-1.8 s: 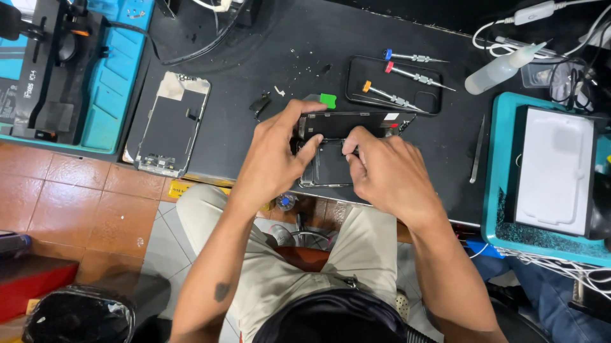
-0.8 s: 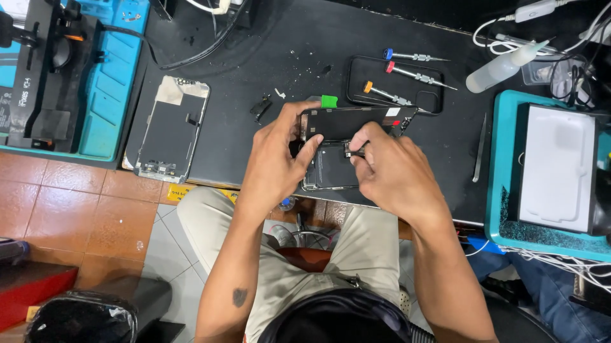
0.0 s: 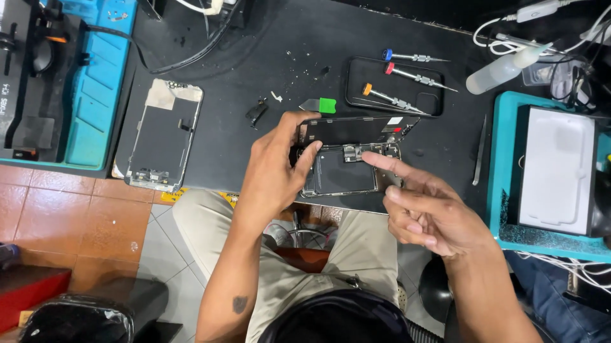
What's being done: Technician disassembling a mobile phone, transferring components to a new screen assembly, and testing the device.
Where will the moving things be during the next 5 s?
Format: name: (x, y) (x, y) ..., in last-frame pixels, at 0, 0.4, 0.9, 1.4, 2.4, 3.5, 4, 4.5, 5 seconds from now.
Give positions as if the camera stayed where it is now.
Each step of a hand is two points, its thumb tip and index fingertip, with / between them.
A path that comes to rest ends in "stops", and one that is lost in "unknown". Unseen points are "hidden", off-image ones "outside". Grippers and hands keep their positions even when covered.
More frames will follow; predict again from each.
GX replacement phone screen: (357, 131) (356, 131) (356, 130) (353, 125) (397, 181) (535, 233) (370, 185) (338, 173) (328, 193)
open phone body with exposed circuit board: (349, 170) (349, 170) (349, 170) (349, 170) (349, 170) (456, 172) (449, 193) stops
small black sensor flex cable: (257, 111) (257, 111) (257, 111) (257, 111) (257, 111) (257, 111) (257, 111) (252, 114) (261, 170)
clear protective film with red tab: (396, 130) (396, 130) (395, 130) (394, 123) (434, 151) (572, 202) (337, 170) (306, 165) (304, 165)
left hand: (314, 148)/(317, 119) (316, 143)/(316, 123) (317, 144)/(317, 113) (315, 140)/(307, 98) (370, 226)/(335, 215) (456, 198)/(441, 179) (294, 188)/(281, 186) (256, 121)/(248, 113) (279, 157)/(281, 161)
right hand: (393, 195)/(367, 159) (383, 198)/(359, 158) (392, 181)/(369, 158) (406, 155)/(402, 147) (390, 232)/(405, 217) (526, 258)/(555, 230) (391, 189)/(373, 160) (352, 171)/(348, 149) (347, 178)/(355, 140)

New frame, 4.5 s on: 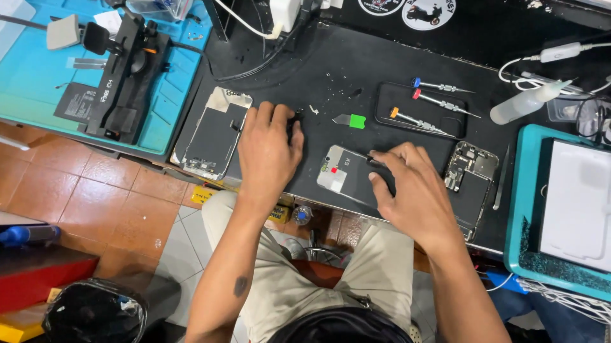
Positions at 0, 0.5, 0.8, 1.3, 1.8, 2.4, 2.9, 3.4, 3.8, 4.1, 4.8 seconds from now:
GX replacement phone screen: (363, 180) (352, 196) (357, 194) (363, 201) (363, 200) (364, 202) (365, 197) (364, 198) (363, 196) (366, 195) (359, 195)
small black sensor flex cable: (292, 122) (295, 168) hidden hidden hidden hidden hidden hidden hidden hidden hidden
clear protective film with red tab: (334, 171) (332, 168) (335, 168) (340, 175) (338, 178) hidden hidden hidden hidden hidden (388, 223)
left hand: (295, 127)/(290, 119) (313, 156)/(314, 159) (321, 190)/(322, 190) (318, 193)/(317, 195) (316, 192)/(316, 196) (317, 195)/(317, 198) (318, 195)/(318, 199) (318, 197)/(318, 199) (319, 196)/(319, 199) (330, 186)/(329, 187) (378, 223)/(376, 226)
right hand: (376, 179)/(373, 160) (370, 184)/(381, 150) (373, 177)/(372, 162) (347, 176)/(340, 173) (344, 179)/(345, 183) (344, 170)/(351, 179) (350, 173)/(356, 180) (348, 176)/(353, 180) (366, 174)/(365, 175) (400, 186)/(393, 183) (399, 230)/(386, 223)

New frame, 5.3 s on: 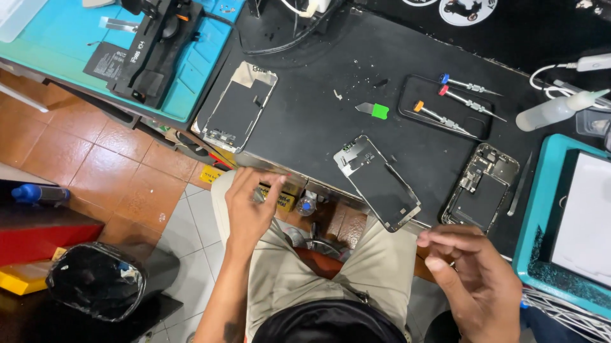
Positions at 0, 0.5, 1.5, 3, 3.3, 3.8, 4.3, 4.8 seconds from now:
small black sensor flex cable: hidden hidden hidden (356, 157) (398, 165) (386, 162) (386, 142) (386, 142)
left hand: (283, 176)/(283, 180) (274, 178)/(270, 187) (347, 205)/(367, 200) (379, 154)/(377, 144) (397, 175)/(397, 172) (375, 163)/(373, 156) (357, 152)/(360, 141) (348, 156)/(364, 148)
right hand: (434, 256)/(432, 240) (391, 247)/(411, 194) (389, 167)/(385, 167) (392, 178)/(416, 150) (400, 164)/(424, 147) (382, 180)/(386, 170) (397, 143)/(389, 148) (398, 149)/(388, 152)

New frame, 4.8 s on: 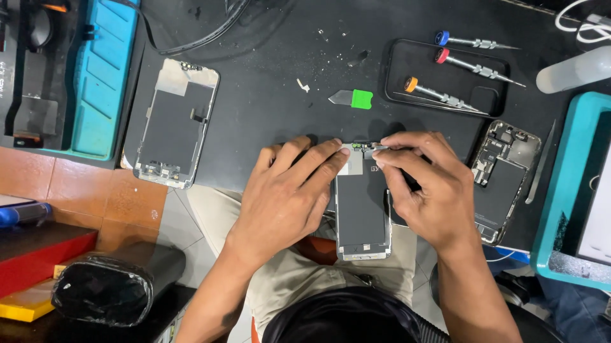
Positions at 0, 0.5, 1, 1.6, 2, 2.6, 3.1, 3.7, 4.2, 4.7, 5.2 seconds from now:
left hand: (324, 177)/(343, 163) (329, 181)/(354, 153) (331, 180)/(356, 149) (328, 179)/(350, 152) (325, 178)/(348, 154) (332, 178)/(353, 154) stops
right hand: (387, 156)/(375, 163) (385, 153)/(375, 154) (380, 157)/(367, 147) (376, 160)/(369, 151) (383, 160)/(371, 147) (395, 165)/(378, 147) (406, 167)/(399, 154) (410, 166)/(396, 147) (404, 160)/(390, 146) (393, 153)/(388, 145) (388, 149)/(384, 147)

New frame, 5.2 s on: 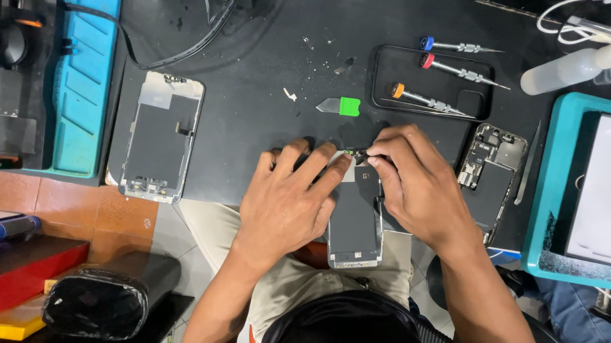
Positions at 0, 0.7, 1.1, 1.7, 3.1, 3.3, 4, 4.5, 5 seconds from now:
right hand: (376, 157)/(372, 154) (371, 167)/(372, 162) (373, 165)/(371, 163) (370, 162)/(370, 159) (371, 163)/(387, 146) (373, 162)/(384, 149) (377, 161)/(382, 150) (373, 163)/(374, 152) (377, 175)/(371, 147)

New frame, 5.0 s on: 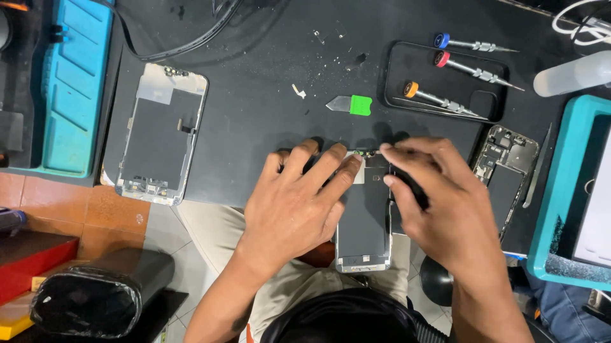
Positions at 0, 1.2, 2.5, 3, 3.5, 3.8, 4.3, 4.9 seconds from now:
tiny silver metal bracket: (299, 91) (299, 91) (299, 91) (299, 91) (299, 91) (299, 91) (300, 93) (372, 197)
left hand: (331, 189)/(352, 162) (331, 188)/(351, 160) (330, 188)/(351, 160) (332, 185)/(354, 159) (334, 191)/(355, 162) (332, 171)/(338, 151) (288, 91)/(288, 93) (364, 196)/(353, 200)
right hand: (388, 178)/(384, 148) (391, 182)/(392, 163) (381, 194)/(377, 169) (379, 192)/(373, 166) (398, 197)/(386, 153) (514, 215)/(522, 204) (509, 238)/(518, 227) (386, 203)/(385, 208)

